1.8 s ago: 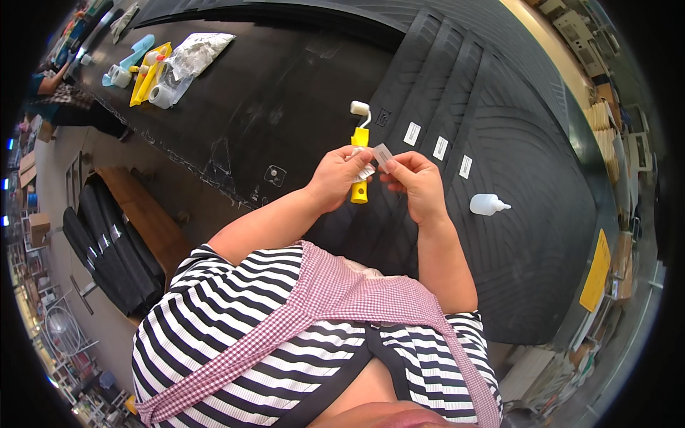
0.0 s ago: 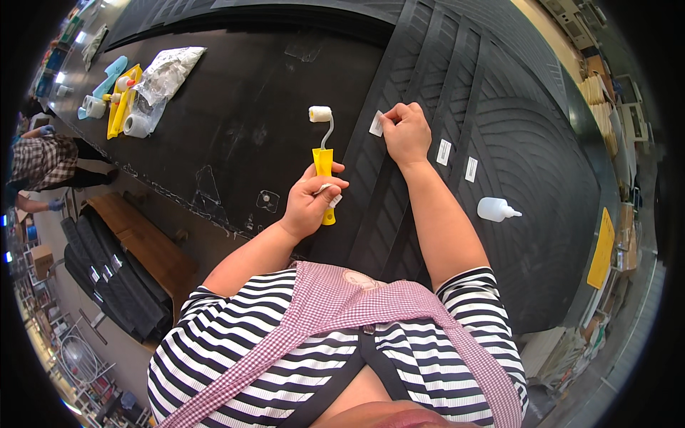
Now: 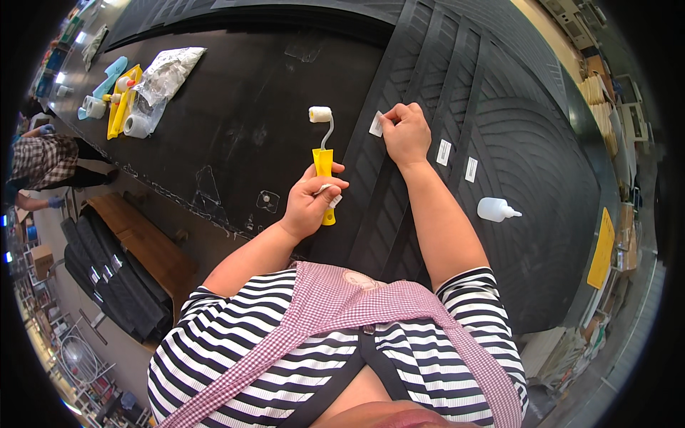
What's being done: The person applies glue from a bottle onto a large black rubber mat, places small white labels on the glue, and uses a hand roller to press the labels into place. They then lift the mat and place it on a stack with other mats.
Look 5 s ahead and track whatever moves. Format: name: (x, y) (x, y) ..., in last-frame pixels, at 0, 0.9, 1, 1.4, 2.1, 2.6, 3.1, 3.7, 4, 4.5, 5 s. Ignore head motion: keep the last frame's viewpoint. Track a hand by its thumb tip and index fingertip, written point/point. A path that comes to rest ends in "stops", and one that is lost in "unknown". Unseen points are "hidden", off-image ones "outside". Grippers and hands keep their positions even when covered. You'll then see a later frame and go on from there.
yellow-handled hand roller: (323, 163) (324, 163) (336, 165) (377, 180) (385, 144) (382, 162) (381, 170) (377, 188) (374, 211) (280, 141) (165, 136)
crumpled white label backing papers: (332, 197) (331, 191) (340, 196) (348, 188) (328, 193) (329, 194) (329, 194) (329, 194) (330, 210) (275, 165) (178, 159)
left hand: (340, 190)/(345, 188) (338, 183)/(347, 187) (344, 182)/(357, 189) (356, 187)/(362, 198) (340, 201)/(347, 207) (341, 202)/(347, 207) unknown
right hand: (384, 118)/(388, 121) (368, 181)/(377, 176) (351, 208)/(367, 189) (365, 216)/(382, 186) (377, 168)/(388, 144) (375, 193)/(386, 170) (371, 204)/(382, 179) (368, 223)/(383, 197) (353, 245)/(372, 238) (361, 248)/(367, 235) (346, 235)/(346, 226)

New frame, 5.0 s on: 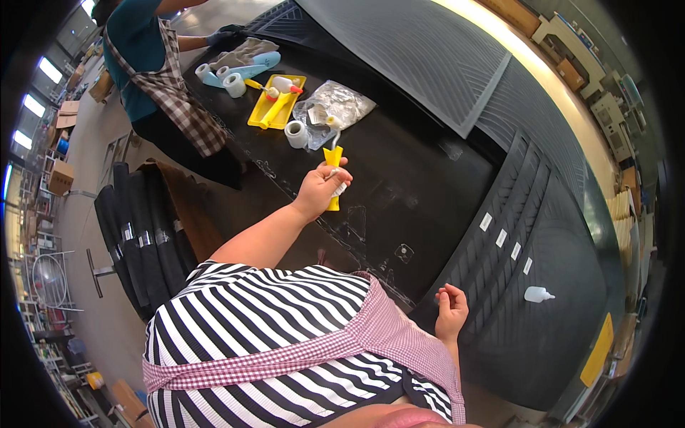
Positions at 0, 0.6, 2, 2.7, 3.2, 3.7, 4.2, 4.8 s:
yellow-handled hand roller: (333, 160) (351, 184) (351, 184) (335, 149) (336, 158) stops
white plastic glue bottle: (537, 294) (537, 294) (537, 294) (537, 294) (541, 292) (512, 265) (355, 174) (340, 178)
left hand: (348, 177)/(351, 185) (337, 166)/(338, 167) (315, 130)/(316, 132) (335, 164)/(331, 150) (422, 294)/(426, 282) (413, 308)/(414, 293) (337, 297)/(338, 283) (360, 290)/(365, 279)
right hand: (443, 292)/(444, 286) (439, 290)/(440, 285) (447, 303)/(448, 297) (468, 319)/(470, 314) (526, 298)/(542, 302) (504, 259)/(511, 252) (354, 176)/(360, 165) (416, 227)/(426, 211)

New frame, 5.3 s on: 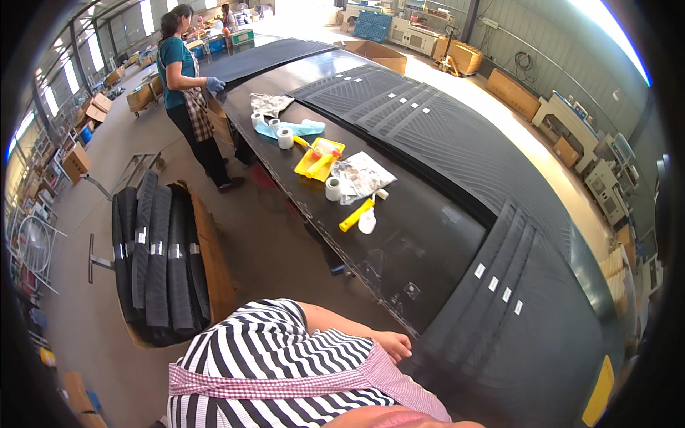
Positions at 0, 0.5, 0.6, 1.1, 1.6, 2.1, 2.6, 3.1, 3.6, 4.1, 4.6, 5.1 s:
small white label: (479, 271) (477, 270) (482, 272) (488, 280) (515, 259) (550, 195) (568, 142) (458, 124) (464, 122) (456, 118) stops
bunch of black rubber mats: (516, 330) (523, 343) (526, 344) (528, 349) (537, 339) (570, 319) (572, 248) (508, 187) (505, 185) (505, 181) stops
left hand: (408, 353)/(410, 350) (426, 382)/(430, 358) (436, 393)/(436, 367) (470, 390)/(465, 389) (518, 385)/(520, 375) (597, 318)/(605, 309) (561, 222)/(562, 214) (463, 184)/(458, 180) (451, 158)/(445, 161) (446, 161)/(432, 172) (473, 243)/(471, 243) (445, 329)/(441, 320)
right hand: (497, 426)/outside (509, 420)/(498, 412) (517, 418)/(506, 410) (519, 424)/(509, 415) outside/(511, 426) (516, 424)/(503, 416) (540, 342)/(538, 334) (546, 251)/(541, 251) (536, 244)/(530, 245) (535, 259)/(523, 263) (491, 333)/(500, 325) (492, 325)/(500, 318)

